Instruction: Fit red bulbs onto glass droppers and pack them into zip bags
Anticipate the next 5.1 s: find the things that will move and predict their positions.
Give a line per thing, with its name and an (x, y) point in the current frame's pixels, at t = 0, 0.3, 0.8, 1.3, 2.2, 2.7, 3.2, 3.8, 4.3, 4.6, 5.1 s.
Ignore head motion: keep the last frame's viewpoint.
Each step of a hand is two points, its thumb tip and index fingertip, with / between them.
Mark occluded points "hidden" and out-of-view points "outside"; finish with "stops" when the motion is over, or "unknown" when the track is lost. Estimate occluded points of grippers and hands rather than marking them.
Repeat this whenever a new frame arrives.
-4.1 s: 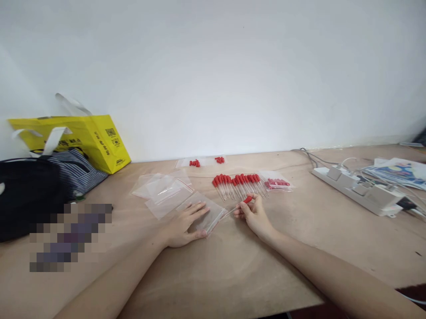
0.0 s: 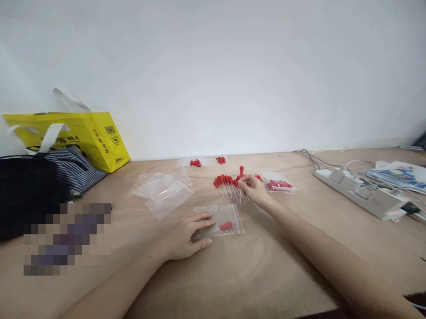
glass dropper with red bulb: (242, 181) (253, 197) (242, 204) (225, 218) (218, 226) stops
glass dropper with red bulb: hidden hidden hidden hidden hidden hidden (248, 195) (245, 200) (226, 212) (223, 214) (217, 222)
left hand: (210, 242)/(216, 223) (210, 242)/(216, 223) (210, 241)/(214, 214) (210, 240)/(215, 213) unknown
right hand: (239, 182)/(239, 181) (249, 198)/(259, 182) (243, 197)/(247, 199) (234, 206)/(238, 209) (229, 183)/(231, 179) unknown

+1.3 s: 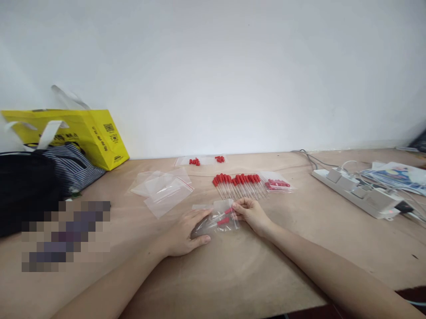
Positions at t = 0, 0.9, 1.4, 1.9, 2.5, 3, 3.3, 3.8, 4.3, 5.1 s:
glass dropper with red bulb: (224, 215) (217, 223) stops
glass dropper with red bulb: hidden hidden hidden (247, 193) (243, 198) (225, 210) (222, 212) (216, 219) stops
glass dropper with red bulb: hidden hidden hidden hidden hidden hidden hidden hidden (234, 185) (249, 194)
right hand: (232, 204)/(236, 207) (228, 182)/(230, 178) unknown

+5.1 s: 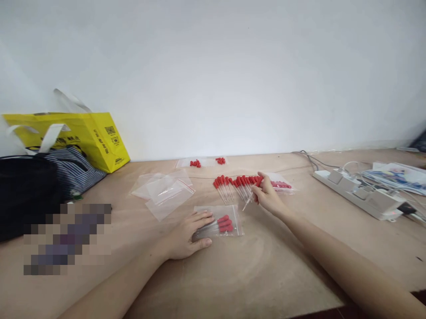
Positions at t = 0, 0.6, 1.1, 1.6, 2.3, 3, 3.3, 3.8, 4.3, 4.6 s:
glass dropper with red bulb: (251, 196) (242, 205) (224, 213) (219, 219) (219, 219) (219, 219) (219, 219) (219, 219) hidden hidden
glass dropper with red bulb: hidden hidden hidden hidden (225, 186) (247, 193) (252, 198) (235, 206) (223, 212) (219, 213)
right hand: (253, 187)/(257, 173) (244, 197)/(249, 199) (230, 205)/(227, 212) (226, 212)/(230, 218) (221, 187)/(224, 181) (246, 188)/(251, 174) (252, 195)/(258, 189) (240, 201)/(245, 201) (231, 209)/(228, 210) (232, 211)/(227, 212)

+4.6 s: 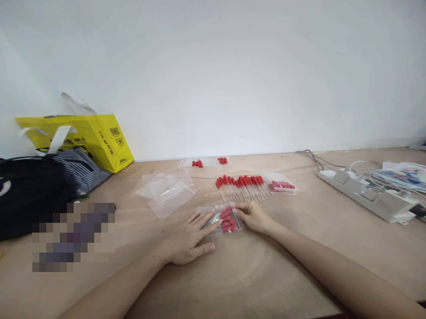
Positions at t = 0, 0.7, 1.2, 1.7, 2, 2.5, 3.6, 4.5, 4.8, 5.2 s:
clear zip bag: (221, 219) (213, 216) (212, 213) (210, 208) (208, 208) (210, 207) (207, 204) (206, 205) (208, 205) (210, 204)
right hand: (234, 211)/(228, 212) (234, 219)/(228, 218) (235, 217)/(231, 219) (233, 222)/(226, 213) (229, 216)/(228, 217) (228, 216)/(229, 219) (223, 214)/(222, 214) (224, 214)/(222, 214) (222, 219)/(222, 220) (225, 215)/(222, 216)

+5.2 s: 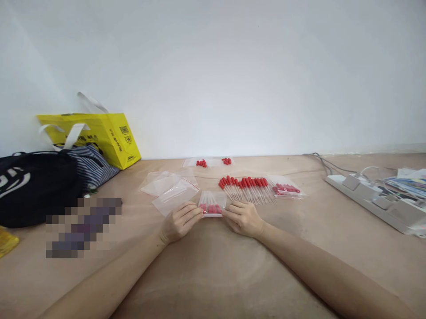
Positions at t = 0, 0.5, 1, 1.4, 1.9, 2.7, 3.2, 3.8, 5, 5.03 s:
clear zip bag: (212, 204) (213, 202) (210, 203) (212, 203) (209, 190) stops
clear zip bag: (175, 197) (175, 197) (175, 197) (175, 197) (175, 197) (190, 231) (205, 225) hidden (226, 220) (226, 220)
glass dropper with red bulb: hidden hidden hidden hidden hidden hidden (228, 188) (259, 197) (241, 217) (241, 217)
left hand: (201, 217)/(205, 217) (199, 214)/(203, 214) (198, 215)/(203, 217) (198, 213)/(201, 217) (206, 202)/(213, 196) (183, 275)/(191, 233) (216, 244)/(219, 214) unknown
right hand: (226, 216)/(224, 216) (225, 212)/(223, 212) (214, 216)/(216, 218) (237, 210)/(235, 212) (252, 217)/(253, 220) (238, 203)/(239, 203) (225, 190)/(226, 189) (257, 192)/(267, 178) (251, 219)/(252, 217) (251, 219)/(251, 217)

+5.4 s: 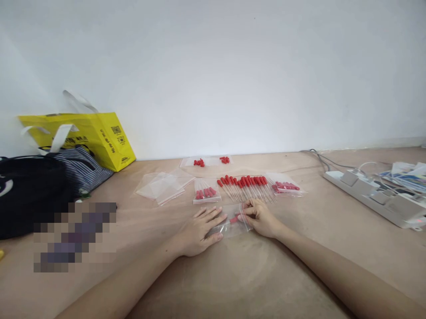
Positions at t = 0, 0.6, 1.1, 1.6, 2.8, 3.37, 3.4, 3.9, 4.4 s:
glass dropper with red bulb: hidden (229, 184) (239, 179) (261, 199) (226, 216) stops
right hand: (239, 218)/(237, 220) (226, 179)/(229, 182) (237, 170)/(238, 171) (265, 191)/(268, 187) (239, 218)/(242, 224) (244, 185)/(247, 185) (244, 185)/(247, 185) (249, 183)/(250, 188) (244, 180)/(244, 182)

